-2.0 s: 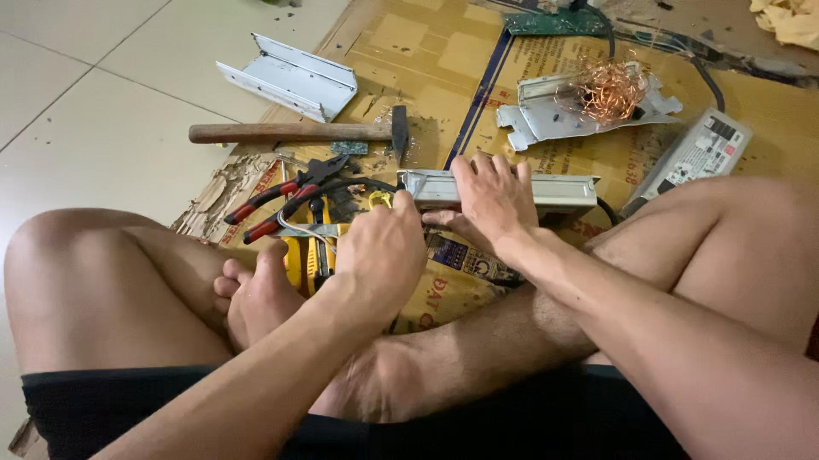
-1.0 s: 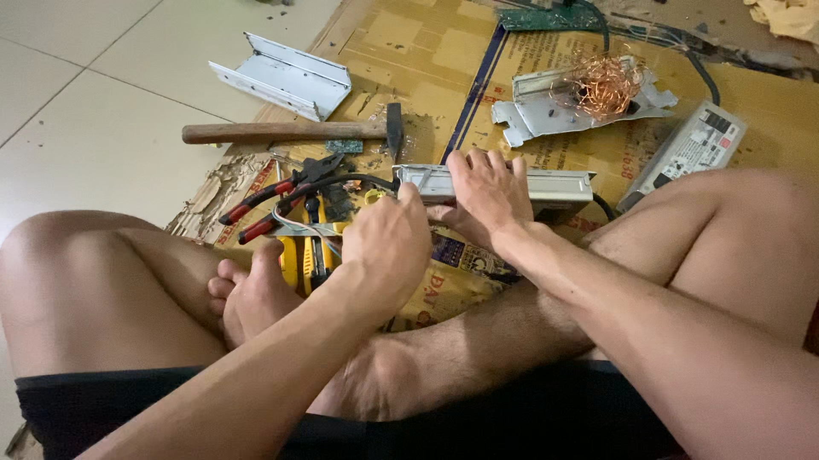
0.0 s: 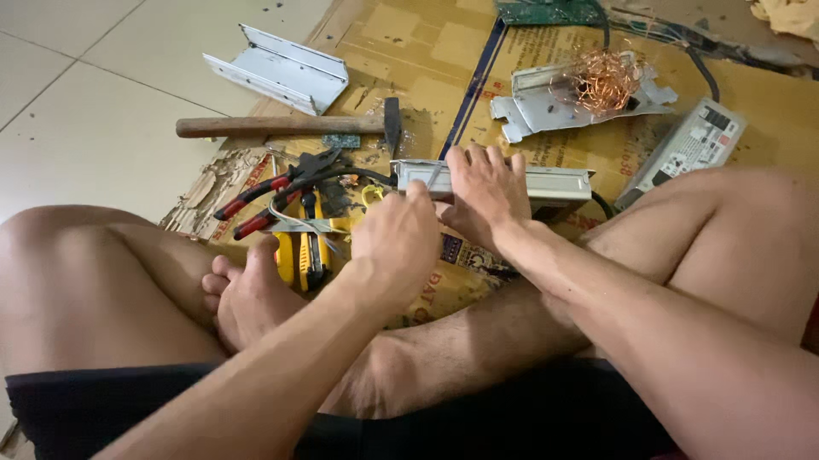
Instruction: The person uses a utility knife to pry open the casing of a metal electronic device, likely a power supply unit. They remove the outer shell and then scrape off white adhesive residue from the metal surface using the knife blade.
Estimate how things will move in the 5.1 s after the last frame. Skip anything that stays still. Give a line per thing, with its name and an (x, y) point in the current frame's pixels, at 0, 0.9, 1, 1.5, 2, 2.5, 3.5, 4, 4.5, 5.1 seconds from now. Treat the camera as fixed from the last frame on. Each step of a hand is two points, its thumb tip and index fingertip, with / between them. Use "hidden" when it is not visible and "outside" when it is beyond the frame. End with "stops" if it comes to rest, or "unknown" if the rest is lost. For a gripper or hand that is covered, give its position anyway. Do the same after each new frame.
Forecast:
flat screwdriver with amber handle: (422, 187) (436, 187) (438, 185) (442, 182) (443, 186) (443, 185) (442, 186) (442, 187) (449, 186) (452, 182)
left hand: (418, 215)/(411, 211) (448, 192)/(443, 212) (452, 203)/(434, 212) (453, 175)/(456, 204) (457, 193)/(448, 214) (442, 193)/(440, 211) (452, 191)/(442, 217) (450, 192)/(445, 226) (432, 203)/(421, 210) (444, 202)/(442, 225)
right hand: (443, 195)/(465, 169) (463, 171)/(462, 165) (468, 176)/(466, 171) (506, 180)/(490, 167) (554, 153)/(505, 121) (544, 153)/(507, 126) (529, 145)/(501, 124) (488, 167)/(511, 129) (475, 187)/(503, 166) (482, 188)/(501, 165)

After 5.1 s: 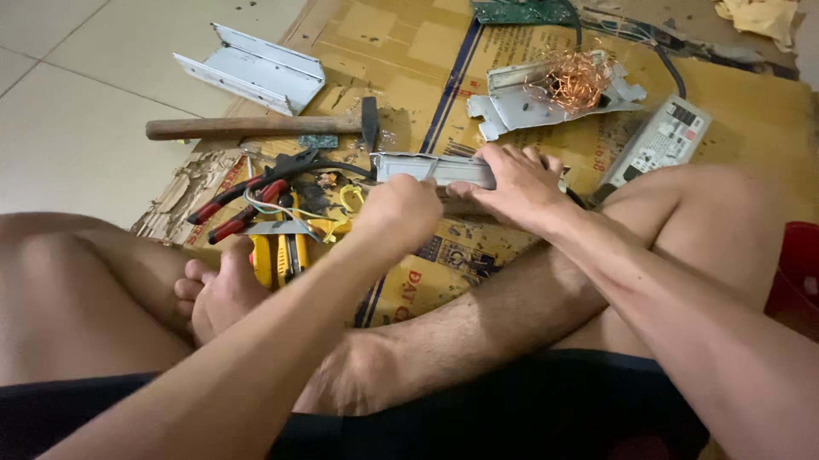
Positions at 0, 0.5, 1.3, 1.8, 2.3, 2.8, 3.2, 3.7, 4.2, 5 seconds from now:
silver metal power supply with black cables: (468, 175) (469, 174) (422, 169) (426, 175) (435, 178) stops
flat screwdriver with amber handle: (426, 180) (433, 175) (377, 213) (394, 203) (399, 200) (400, 181) (399, 183) (402, 178) (392, 174) (401, 186)
left hand: (419, 200)/(418, 223) (431, 164)/(442, 197) (289, 207)/(314, 227) (404, 220)/(410, 238) (384, 222)/(372, 235) (391, 206)/(382, 222) (402, 200)/(402, 226) (405, 177)/(402, 208) (388, 170)/(393, 202) (388, 216)/(383, 220)
right hand: (457, 185)/(475, 162) (452, 184)/(476, 164) (401, 171)/(431, 157) (405, 184)/(433, 164) (424, 189)/(463, 177) (432, 193)/(466, 177) (429, 190)/(467, 178) (434, 194)/(467, 177) (426, 199)/(467, 182) (425, 189)/(464, 176)

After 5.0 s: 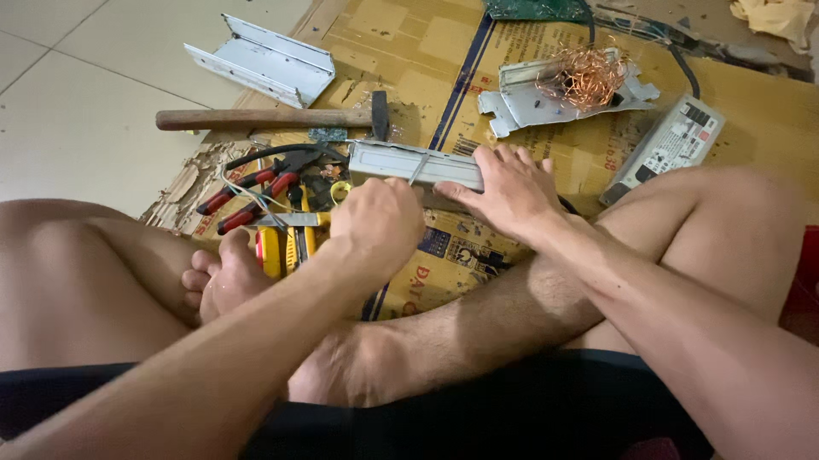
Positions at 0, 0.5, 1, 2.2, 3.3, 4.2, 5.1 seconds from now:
flat screwdriver with amber handle: (412, 180) (416, 180) (429, 188) (421, 213) (422, 184) (431, 177) (447, 181)
left hand: (398, 211)/(393, 215) (407, 200)/(394, 215) (447, 193)/(440, 234) (369, 173)/(373, 235) (417, 202)/(406, 227) (444, 184)/(436, 219) (428, 219)/(420, 238)
right hand: (437, 183)/(475, 172) (437, 182)/(476, 171) (446, 193)/(482, 173) (437, 182)/(476, 171) (443, 197)/(484, 168) (450, 199)/(482, 166) (459, 200)/(487, 166)

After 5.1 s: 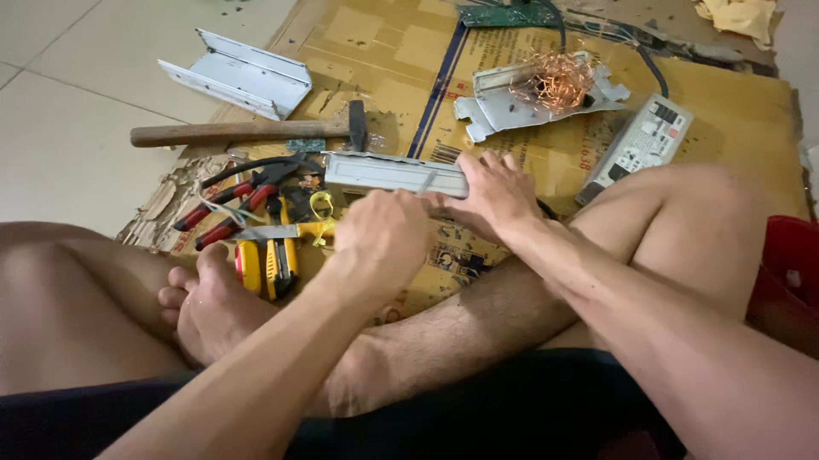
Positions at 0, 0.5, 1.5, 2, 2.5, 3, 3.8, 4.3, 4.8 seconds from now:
silver metal power supply with black cables: (427, 180) (429, 179) (426, 179) (426, 178) (427, 179) (426, 180) (398, 174) stops
flat screwdriver with amber handle: (421, 190) (417, 183) (419, 188) (424, 186) (430, 184) (436, 182) (416, 178) stops
left hand: (404, 228)/(398, 247) (414, 207)/(412, 233) (402, 206)/(406, 223) (427, 187)/(433, 221) (435, 189)/(438, 219) (436, 188)/(446, 219) (417, 181)/(427, 216) (428, 200)/(404, 223) (434, 196)/(427, 236)
right hand: (437, 208)/(463, 173) (436, 203)/(458, 171) (436, 196)/(462, 178) (440, 193)/(464, 176) (435, 200)/(459, 174) (454, 195)/(468, 173) (444, 204)/(461, 179) (449, 208)/(461, 178) (438, 205)/(462, 176)

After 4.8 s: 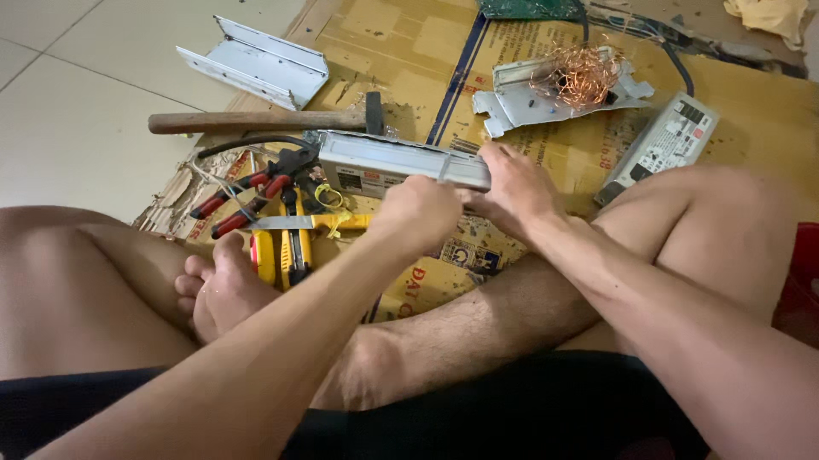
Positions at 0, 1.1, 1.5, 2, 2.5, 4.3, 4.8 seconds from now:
flat screwdriver with amber handle: (442, 176) (454, 176) (461, 170) (466, 166) (469, 169) (483, 187) (489, 185)
left hand: (454, 190)/(446, 231) (461, 186)/(461, 222) (449, 193)/(432, 219) (467, 160)/(469, 192) (469, 176)/(479, 208) (469, 201)/(467, 220) (491, 193)/(486, 220)
right hand: (456, 200)/(482, 171) (475, 195)/(479, 173) (462, 198)/(477, 170) (469, 199)/(481, 170) (490, 192)/(506, 172) (481, 206)/(500, 177) (492, 206)/(503, 177)

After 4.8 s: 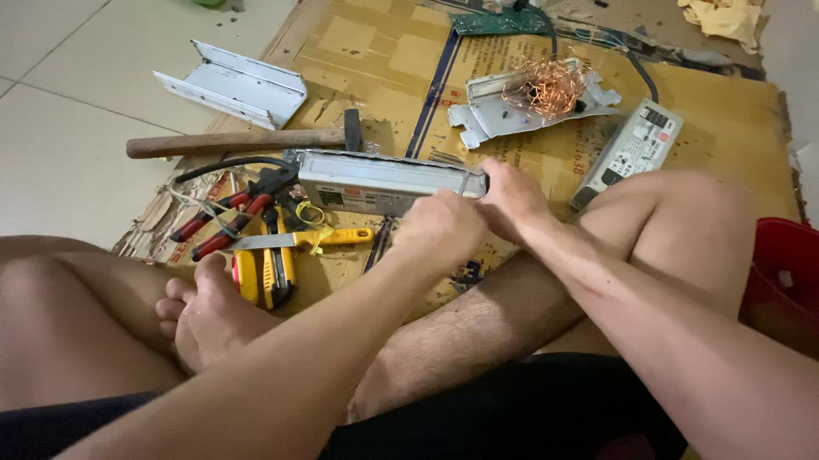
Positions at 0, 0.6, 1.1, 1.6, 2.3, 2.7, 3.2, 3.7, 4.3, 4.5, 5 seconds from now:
silver metal power supply with black cables: (392, 180) (391, 175) (392, 176) (390, 177) (373, 178) (401, 180) (381, 212) (391, 187) (386, 198) (387, 198) (399, 190)
flat screwdriver with amber handle: (461, 193) (466, 182) (471, 183) (475, 181) (242, 214) (186, 209) (196, 206) (199, 206) (250, 199) (335, 181) (361, 175)
left hand: (463, 200)/(460, 227) (465, 198)/(455, 216) (465, 194)/(465, 216) (477, 193)/(470, 211) (267, 215)/(269, 239) (182, 195)/(169, 233) (191, 193)/(175, 235) (199, 188)/(194, 225) (276, 198)/(267, 216) (368, 188)/(353, 210) (411, 199)/(375, 210)
right hand: (468, 213)/(477, 184) (466, 200)/(477, 180) (461, 207)/(478, 184) (473, 207)/(476, 187) (378, 205)/(364, 165) (425, 196)/(371, 192) (421, 220)/(402, 158) (384, 204)/(413, 191) (369, 191)/(415, 167) (448, 115)/(455, 151) (529, 121)/(526, 127)

